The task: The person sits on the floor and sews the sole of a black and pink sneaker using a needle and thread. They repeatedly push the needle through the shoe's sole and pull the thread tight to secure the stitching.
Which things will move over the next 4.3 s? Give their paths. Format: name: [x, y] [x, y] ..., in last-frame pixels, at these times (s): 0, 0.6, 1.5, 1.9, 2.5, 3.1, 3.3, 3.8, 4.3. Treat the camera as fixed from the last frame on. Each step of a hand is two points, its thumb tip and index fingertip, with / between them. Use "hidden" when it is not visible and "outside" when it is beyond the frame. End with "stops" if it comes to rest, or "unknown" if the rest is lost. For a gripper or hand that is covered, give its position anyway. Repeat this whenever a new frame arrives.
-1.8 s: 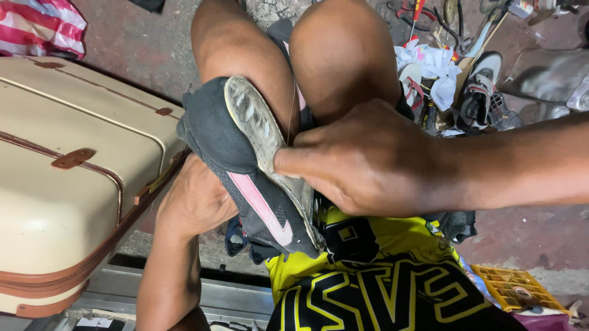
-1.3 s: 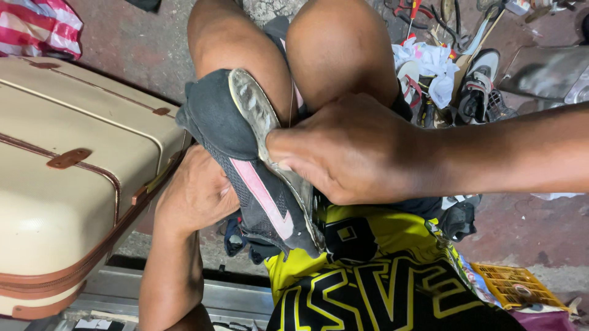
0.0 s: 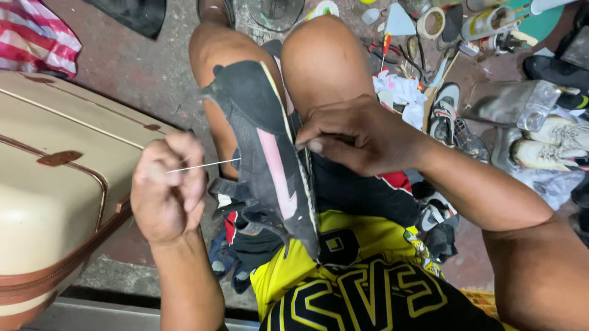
black and pink sneaker with loose sole: [264, 156] [252, 161] [253, 154] [247, 157] [264, 142] [278, 142] [263, 152] [279, 142] [281, 142]
wooden-handled stitching awl: hidden hidden hidden hidden [323, 131] [329, 127] [340, 133] [366, 146] hidden
white sewing thread: [202, 165] [291, 103] [291, 99] [308, 109] [341, 129] [335, 129] [342, 134] [349, 156] [360, 96]
left hand: [170, 161]/[185, 176] [238, 163]/[248, 152] [239, 159]/[247, 157] [235, 153]/[241, 151] [310, 157]/[298, 142] [266, 147]/[255, 143] [255, 165]/[245, 134] [313, 184]/[291, 110] [327, 197]/[268, 102]
right hand: [312, 147]/[302, 143] [310, 168]/[291, 151] [292, 157]/[295, 145] [292, 157]/[324, 129] [325, 149]/[354, 136] [309, 147]/[296, 113] [303, 151]/[298, 137] [328, 167]/[322, 156] [378, 74]/[369, 52]

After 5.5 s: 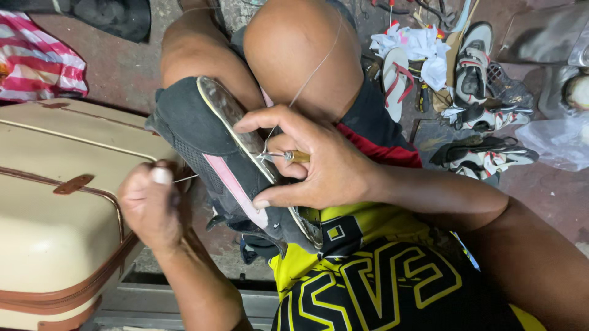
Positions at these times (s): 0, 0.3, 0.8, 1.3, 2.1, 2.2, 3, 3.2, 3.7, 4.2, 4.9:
black and pink sneaker with loose sole: [235, 164] [232, 161] [238, 162] [237, 161] [235, 152] [237, 149] [216, 172] [214, 187] [219, 188] [217, 208] [233, 198]
wooden-handled stitching awl: [291, 156] [287, 153] [291, 152] [309, 147] [263, 95] [257, 88] [242, 134] [259, 146] [290, 168] [289, 195] [289, 194]
white sewing thread: [290, 103] [281, 98] [290, 104] [276, 132] [283, 43] [287, 28] [231, 70] [238, 101] [252, 162] stops
matching black and pink sneaker: [255, 91] [255, 91] [255, 91] [255, 91] [255, 91] [255, 91] [255, 91] [255, 91] [281, 105] [307, 103] [267, 121]
left hand: [159, 175]/[157, 198] [140, 167]/[140, 186] [217, 160]/[222, 170] [205, 163]/[201, 178] [251, 156]/[242, 148] [248, 152]/[242, 142] [239, 193]/[197, 145] [223, 199]/[189, 157] [209, 208]/[189, 173] [217, 244]/[203, 206] [225, 206]/[218, 194]
right hand: [265, 207]/[243, 128] [263, 206]/[239, 125] [272, 208]/[236, 115] [302, 198]/[269, 107] [252, 104]/[267, 124] [237, 102]/[256, 121] [215, 138]/[225, 141] [217, 158]/[215, 153] [283, 196]/[275, 171] [301, 219]/[294, 197] [297, 198]/[286, 191]

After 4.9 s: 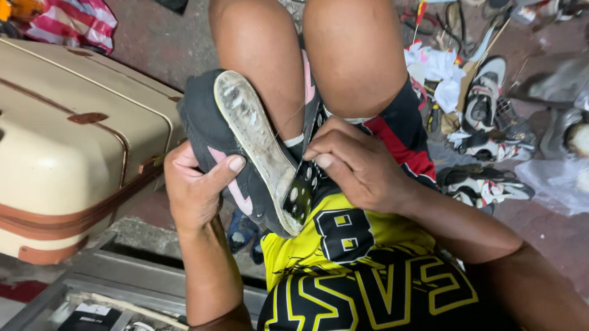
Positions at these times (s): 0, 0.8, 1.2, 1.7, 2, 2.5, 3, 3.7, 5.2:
black and pink sneaker with loose sole: [248, 152] [244, 146] [244, 148] [243, 147] [241, 147] [240, 142] [240, 141] [256, 150] [248, 142]
wooden-handled stitching awl: [308, 156] [279, 147] [274, 149] [263, 148] [266, 144] [259, 137] [279, 138] [310, 140] hidden
left hand: [237, 160]/[232, 148] [246, 167]/[238, 151] [252, 171]/[240, 157] [247, 163]/[239, 156] [246, 160]/[236, 151] [244, 154]/[235, 144] [236, 159]/[227, 152] [224, 166]/[227, 165] [241, 161]/[246, 150]
right hand: [315, 162]/[306, 152] [312, 164]/[277, 139] [323, 178]/[275, 144] [294, 160]/[277, 147] [280, 148]/[271, 146] [269, 140]/[268, 137] [275, 139]/[273, 131] [302, 150]/[287, 144] [306, 170]/[280, 145]

